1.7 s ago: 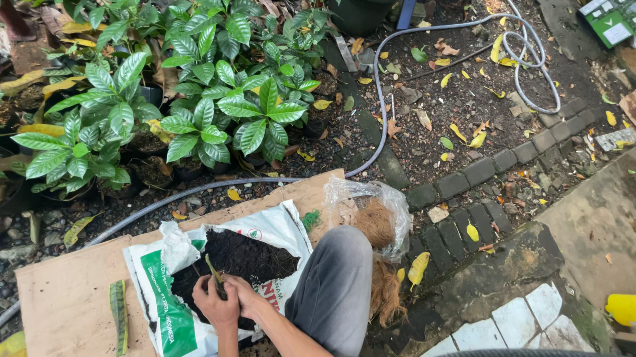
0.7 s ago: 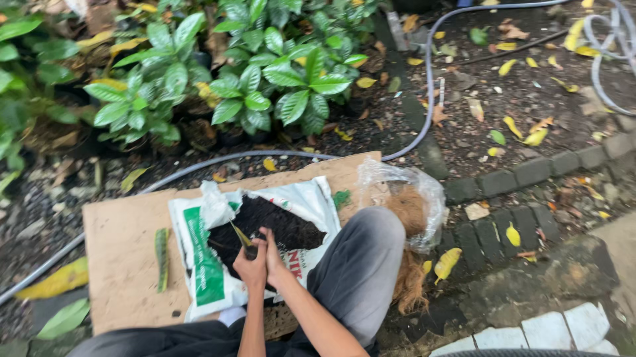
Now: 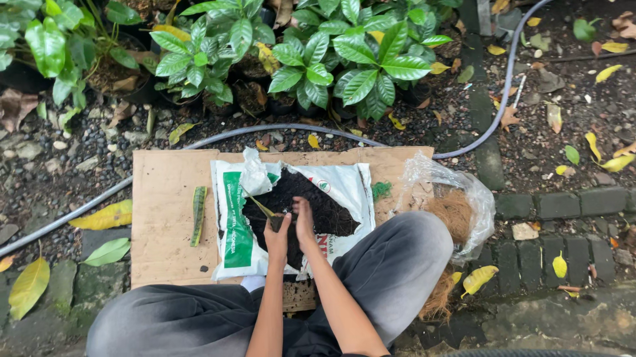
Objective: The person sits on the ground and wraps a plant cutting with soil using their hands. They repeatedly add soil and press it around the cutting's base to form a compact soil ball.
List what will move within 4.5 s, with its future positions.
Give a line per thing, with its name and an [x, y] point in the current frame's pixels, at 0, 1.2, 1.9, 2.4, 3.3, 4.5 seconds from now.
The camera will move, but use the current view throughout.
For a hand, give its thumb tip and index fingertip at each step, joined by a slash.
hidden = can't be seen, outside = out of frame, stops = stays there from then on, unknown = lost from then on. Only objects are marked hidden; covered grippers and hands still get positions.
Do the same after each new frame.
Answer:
left hand: [288, 216]/[285, 217] [287, 221]/[288, 222] [262, 217]/[268, 212] [263, 216]/[279, 213] [265, 222]/[280, 215] [267, 223]/[282, 215]
right hand: [304, 202]/[295, 200] [279, 252]/[283, 242] [290, 245]/[295, 230] [276, 244]/[274, 234] [277, 251]/[272, 241] [289, 245]/[277, 234]

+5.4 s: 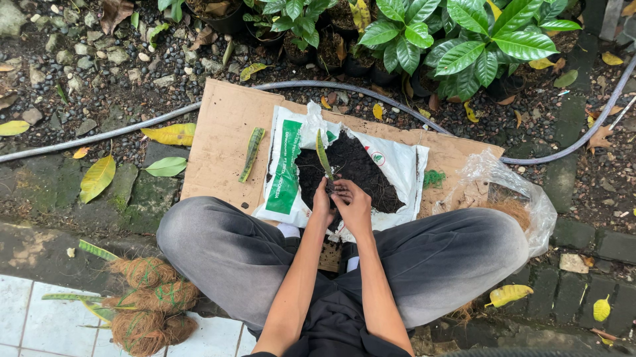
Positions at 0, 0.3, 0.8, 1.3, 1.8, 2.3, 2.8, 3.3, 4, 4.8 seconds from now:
snake plant cutting with soil ball: [331, 180] [332, 184] [331, 180] [333, 178] [331, 177] [342, 178] [351, 177] [354, 187] [336, 173] [324, 167]
left hand: [324, 178]/[340, 176] [324, 177]/[340, 178] [325, 178]/[337, 185] [320, 177]/[335, 179] [319, 173]/[337, 176] [327, 175]/[339, 170] [352, 177]/[347, 173] [359, 185]/[351, 181] [350, 168]/[340, 169] [334, 167]/[326, 163]
right hand: [334, 195]/[336, 181] [343, 187]/[349, 172] [335, 188]/[336, 175] [334, 188]/[340, 170] [339, 183]/[345, 166] [363, 176]/[347, 168] [365, 174]/[347, 177] [359, 174]/[344, 178] [361, 168]/[358, 158] [330, 176]/[341, 151]

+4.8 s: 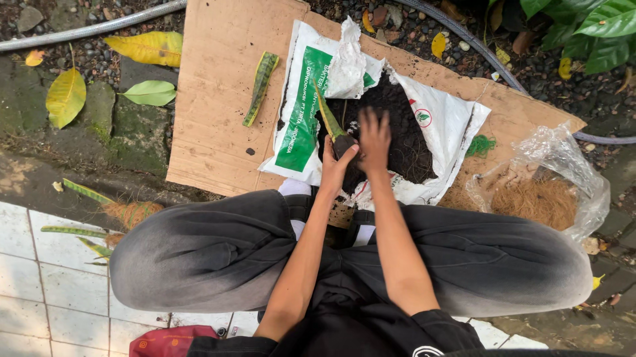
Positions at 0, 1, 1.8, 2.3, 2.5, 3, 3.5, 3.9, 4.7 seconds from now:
snake plant cutting with soil ball: [341, 142] [347, 144] [352, 143] [352, 156] [354, 156] [354, 155] [351, 156] stops
left hand: [355, 146]/[344, 133] [364, 153]/[350, 133] [349, 144]/[349, 133] [338, 138]/[360, 139] [337, 137]/[359, 135] [340, 137]/[360, 135] [338, 137]/[362, 133] [337, 138]/[360, 132] [334, 139]/[356, 136]
right hand: [345, 139]/[365, 108] [331, 173]/[338, 157] [368, 169]/[375, 156] [346, 189]/[347, 174] [347, 197]/[344, 174] [348, 189]/[349, 174] [354, 180]/[354, 173] [356, 190]/[353, 176] [364, 186]/[365, 166]

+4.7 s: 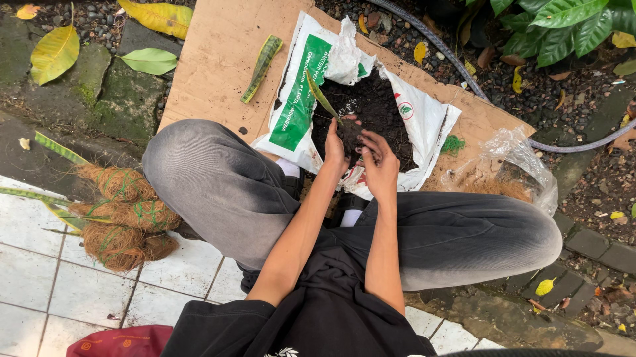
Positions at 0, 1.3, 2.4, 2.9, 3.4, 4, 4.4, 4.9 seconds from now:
snake plant cutting with soil ball: [347, 130] [360, 127] [375, 153] [371, 141] [353, 131] [366, 142] [359, 144] [344, 129]
left hand: [333, 119]/[354, 118] [341, 119]/[362, 117] [382, 152]/[376, 145] [381, 145]/[374, 133] [369, 132]/[361, 133] [375, 136]/[374, 137] [370, 147]/[366, 152] [354, 122]/[352, 124]
right hand: [364, 150]/[366, 133] [393, 133]/[384, 118] [390, 133]/[368, 139] [392, 134]/[366, 125] [398, 131]/[396, 114] [408, 134]/[399, 119] [386, 140]/[386, 128] [355, 121]/[374, 103]

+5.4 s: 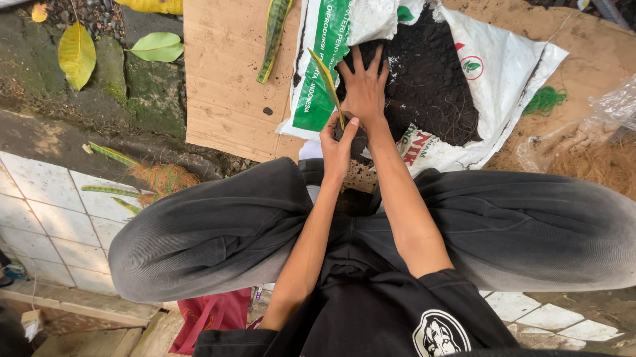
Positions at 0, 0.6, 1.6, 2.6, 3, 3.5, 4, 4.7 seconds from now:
snake plant cutting with soil ball: [342, 123] [339, 133] [335, 135] [338, 133] stops
left hand: [356, 120]/[357, 120] [339, 120]/[339, 118] [335, 122]/[340, 122] [337, 122]/[340, 118] stops
right hand: [327, 94]/[339, 56] [364, 102]/[372, 91] [387, 107]/[395, 88] [384, 108]/[380, 94] [374, 114]/[379, 95] [372, 110]/[380, 101] [409, 91]/[405, 86] [396, 94]/[401, 90]

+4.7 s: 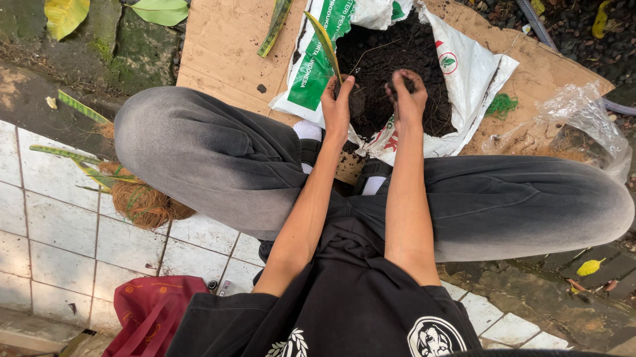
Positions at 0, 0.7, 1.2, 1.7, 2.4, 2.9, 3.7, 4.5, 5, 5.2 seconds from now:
snake plant cutting with soil ball: [348, 93] [347, 93] [348, 92] [349, 92] [350, 91] [351, 95] [367, 88] [372, 92] [375, 86] [373, 86]
left hand: [349, 78]/[352, 80] [349, 77]/[351, 78] [350, 77]/[352, 79] [350, 78]/[352, 79] [351, 76]/[353, 79] [355, 77]/[355, 83] [359, 78]/[367, 77] [362, 84]/[375, 83] [365, 84]/[374, 73] [363, 81]/[375, 71]
right hand: [397, 75]/[400, 73] [404, 73]/[394, 84] [389, 79]/[390, 82] [390, 78]/[385, 75] [397, 79]/[387, 78] [369, 108]/[378, 80] [392, 95]/[395, 86] [378, 115]/[380, 101] [371, 124]/[367, 102] [371, 123]/[369, 103]

